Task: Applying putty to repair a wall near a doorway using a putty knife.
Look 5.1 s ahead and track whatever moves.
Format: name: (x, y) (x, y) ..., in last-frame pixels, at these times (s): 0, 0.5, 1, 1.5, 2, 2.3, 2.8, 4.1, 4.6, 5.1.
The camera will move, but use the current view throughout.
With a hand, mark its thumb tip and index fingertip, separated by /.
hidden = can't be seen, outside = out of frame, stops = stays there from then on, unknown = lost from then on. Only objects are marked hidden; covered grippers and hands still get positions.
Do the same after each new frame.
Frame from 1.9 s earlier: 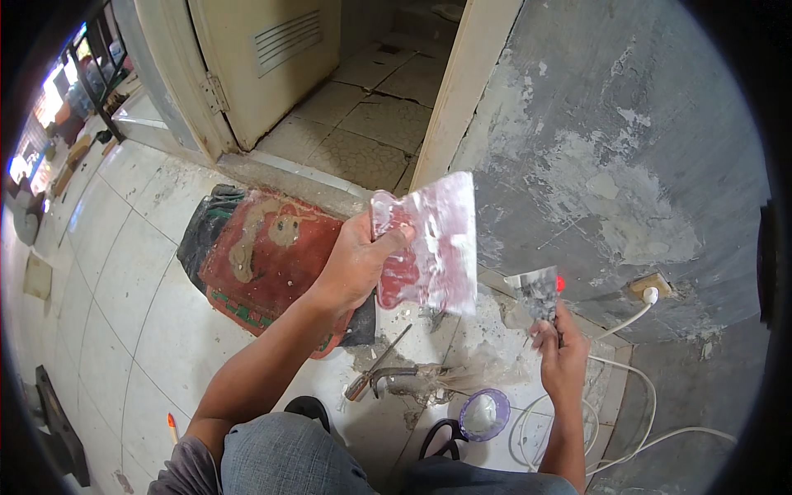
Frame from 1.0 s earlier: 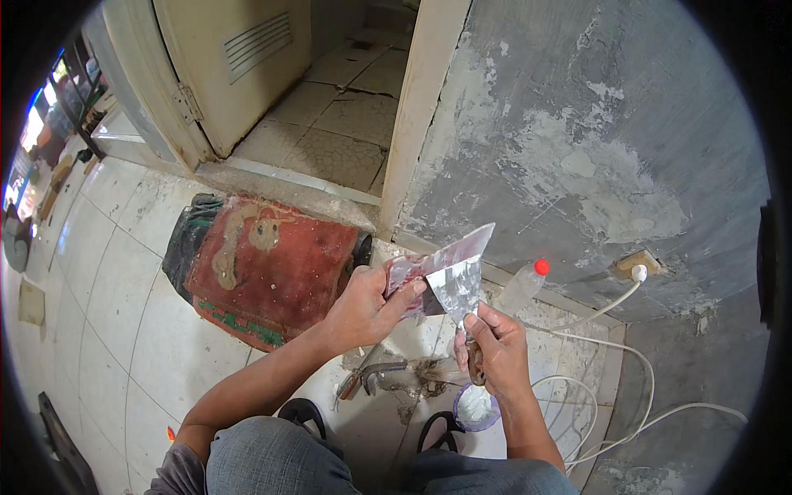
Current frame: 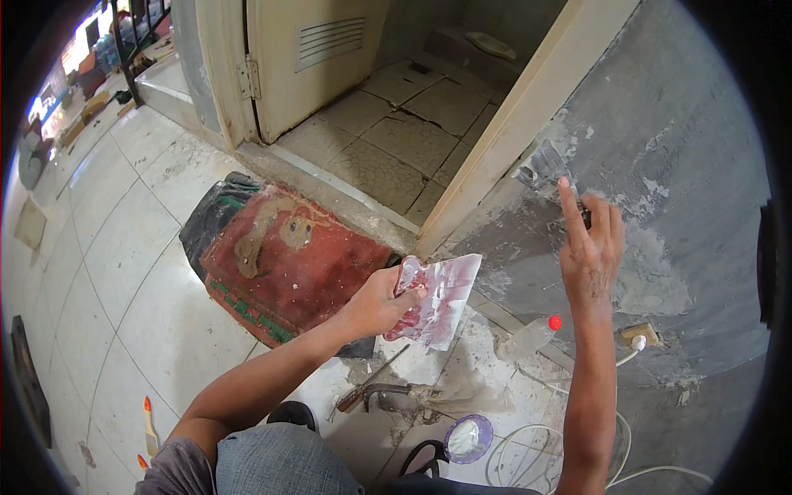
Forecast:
wide red plastic scraper: (437, 301) (438, 300) (441, 301) (439, 302) (436, 300) (435, 300) (427, 291) (428, 296) (429, 293) (418, 289)
metal putty knife with wooden handle: (557, 178) (552, 173) (569, 189) (570, 200) (565, 195) (551, 183) (556, 181) (559, 159) (584, 184) (575, 180)
left hand: (425, 293)/(422, 292) (424, 291)/(424, 290) (427, 292)/(425, 292) (425, 292)/(425, 292) (424, 294)/(423, 293) (423, 292)/(423, 291) (414, 283)/(417, 281) (417, 286)/(419, 283) (417, 284)/(419, 282) (411, 282)/(415, 280)
right hand: (583, 230)/(564, 182) (581, 222)/(559, 176) (589, 238)/(572, 191) (588, 247)/(571, 203) (589, 246)/(571, 199) (582, 239)/(565, 191) (581, 236)/(571, 191) (586, 214)/(570, 165) (602, 234)/(592, 189) (601, 238)/(593, 190)

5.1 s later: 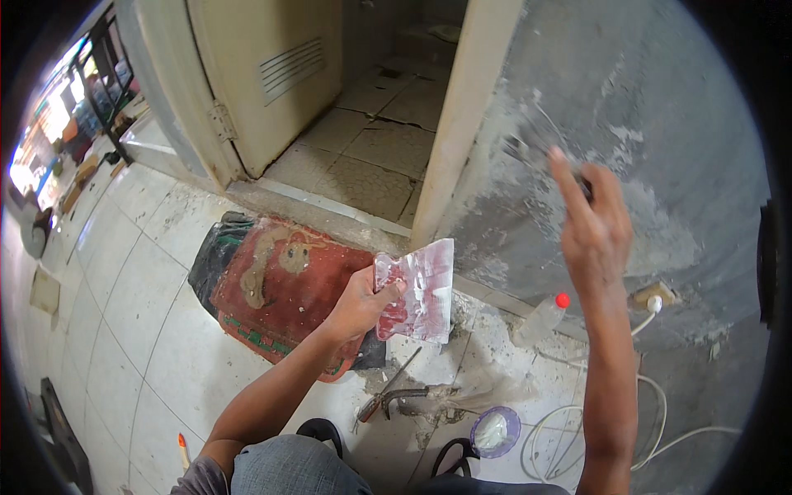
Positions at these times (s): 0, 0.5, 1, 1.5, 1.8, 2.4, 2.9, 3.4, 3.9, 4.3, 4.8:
wide red plastic scraper: (416, 292) (409, 290) (394, 290) (388, 286) (388, 285) (383, 282) (387, 288) (427, 329) (422, 297) (420, 299) (427, 312)
metal putty knife with wooden handle: (546, 150) (545, 143) (532, 166) (508, 197) (481, 252) (495, 228) (473, 305) (465, 346) (517, 364) (526, 439) (501, 443)
left hand: (407, 286)/(412, 283) (398, 283)/(403, 278) (381, 282)/(387, 278) (376, 278)/(382, 275) (375, 275)/(380, 274) (368, 274)/(372, 273) (372, 277)/(377, 274) (421, 309)/(425, 304) (411, 283)/(413, 279) (405, 287)/(408, 283) (413, 295)/(416, 288)
right hand: (589, 204)/(565, 155) (544, 197)/(547, 151) (509, 216)/(532, 174) (486, 238)/(516, 201) (467, 277)/(496, 245) (474, 262)/(502, 233) (472, 326)/(488, 297) (488, 366)/(478, 334) (519, 387)/(511, 377) (534, 448)/(525, 452) (504, 456)/(505, 450)

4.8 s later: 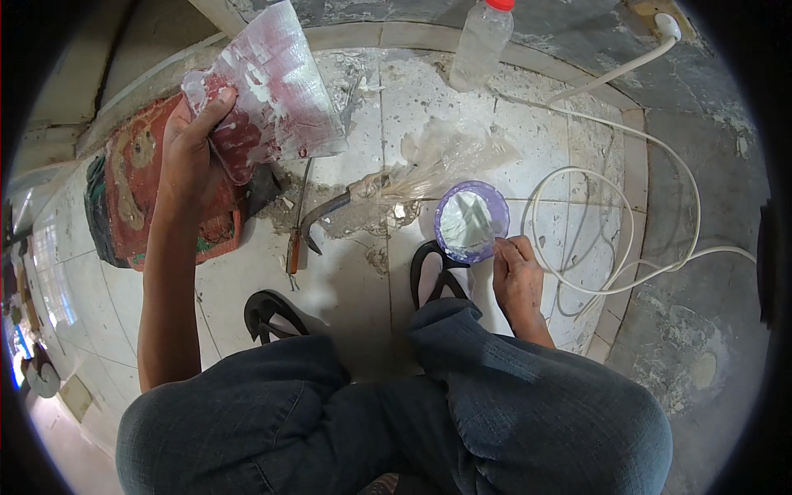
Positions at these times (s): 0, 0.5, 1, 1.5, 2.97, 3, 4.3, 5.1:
wide red plastic scraper: (269, 99) (272, 101) (271, 102) (309, 123) (262, 66) (266, 65) (223, 90) (223, 93)
metal putty knife with wooden handle: (488, 234) (467, 240) (462, 244) (491, 221) (384, 143) (382, 139) hidden hidden
left hand: (224, 93)/(239, 80) (233, 92)/(246, 79) (232, 95)/(246, 83) (278, 107)/(285, 108) (236, 88)/(244, 68) (239, 89)/(249, 71) (202, 97)/(208, 88) (203, 99)/(207, 90)
right hand: (497, 253)/(496, 243) (484, 256)/(479, 254) (484, 256)/(480, 263) (509, 229)/(488, 237) (412, 149)/(390, 161) (409, 147)/(388, 160) unknown

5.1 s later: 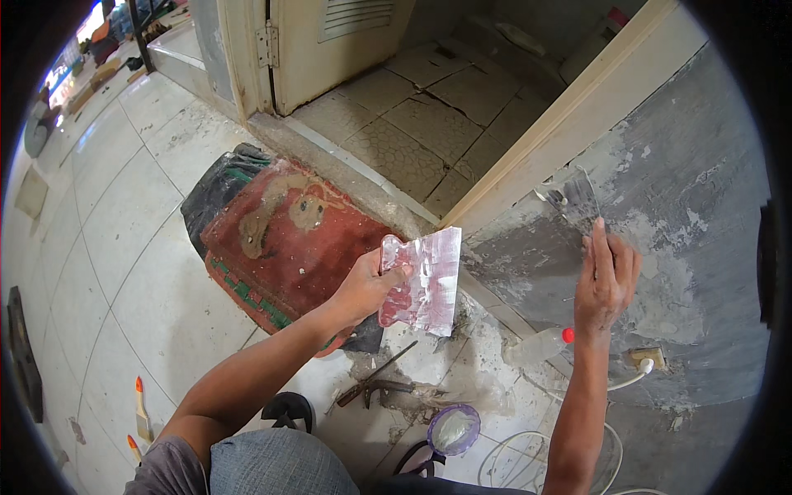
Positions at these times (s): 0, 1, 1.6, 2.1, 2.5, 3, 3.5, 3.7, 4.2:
wide red plastic scraper: (422, 281) (423, 282) (422, 283) (423, 283) (419, 281) (421, 283) (420, 284) (420, 278) (392, 239)
metal putty knife with wooden handle: (582, 212) (577, 210) (595, 207) (598, 198) (580, 256) (558, 220) (574, 216) (611, 258) (503, 283)
left hand: (410, 271)/(412, 264) (409, 271)/(412, 265) (409, 271)/(412, 267) (409, 271)/(412, 266) (408, 270)/(411, 263) (409, 271)/(413, 267) (406, 272)/(411, 266) (407, 268)/(412, 263) (369, 228)/(369, 225)
right hand: (593, 245)/(598, 219) (587, 237)/(593, 215) (602, 238)/(613, 217) (605, 232)/(614, 208) (580, 279)/(602, 255) (574, 249)/(576, 218) (585, 241)/(593, 215) (597, 284)/(614, 263) (505, 284)/(504, 278)

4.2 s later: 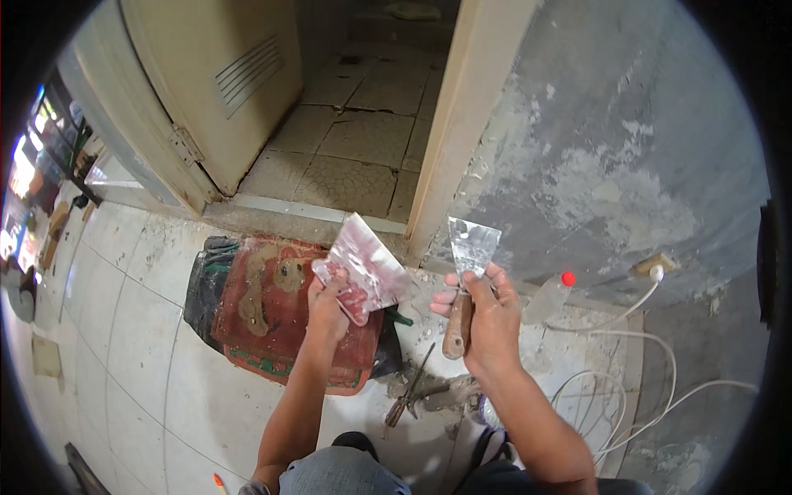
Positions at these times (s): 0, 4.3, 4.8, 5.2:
metal putty knife with wooden handle: (468, 270) (482, 211) (462, 237) (428, 276)
right hand: (469, 271)/(468, 265) (462, 247)/(484, 210) (443, 265)/(461, 236) (424, 291)/(425, 278)

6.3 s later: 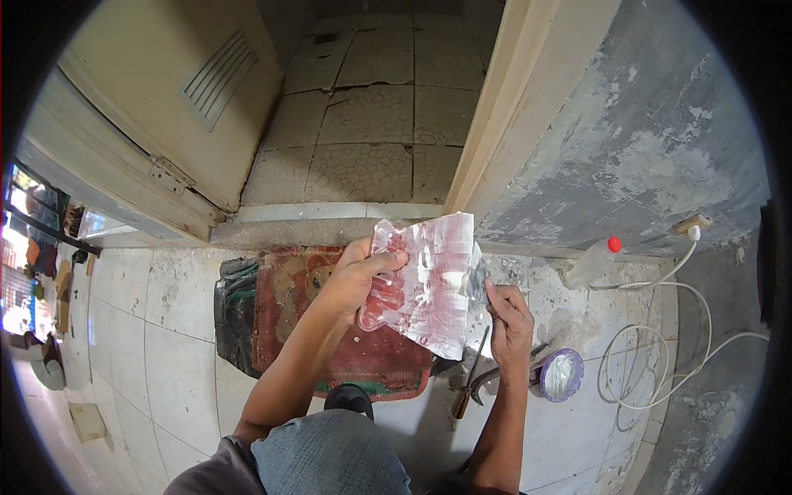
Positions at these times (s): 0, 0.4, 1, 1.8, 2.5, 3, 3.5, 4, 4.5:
wide red plastic scraper: (421, 282) (387, 243) (383, 240) (422, 290) (406, 286) (382, 276) (372, 243) (397, 266) (420, 284)
metal putty knife with wooden handle: (480, 283) (487, 280) (459, 297) (486, 285) (457, 289) (463, 290) (465, 301) (466, 296) (493, 292)
left hand: (402, 253)/(408, 247) (361, 233)/(368, 225) (361, 237)/(363, 226) (403, 293)/(407, 280) (386, 266)/(393, 257) (362, 255)/(366, 247) (348, 240)/(351, 228) (382, 273)/(381, 268) (398, 295)/(405, 278)
right hand: (492, 308)/(486, 282) (496, 311)/(497, 279) (468, 327)/(479, 294) (489, 319)/(507, 281) (479, 311)/(464, 284) (490, 306)/(472, 282) (465, 324)/(477, 286) (466, 320)/(480, 282) (490, 317)/(509, 276)

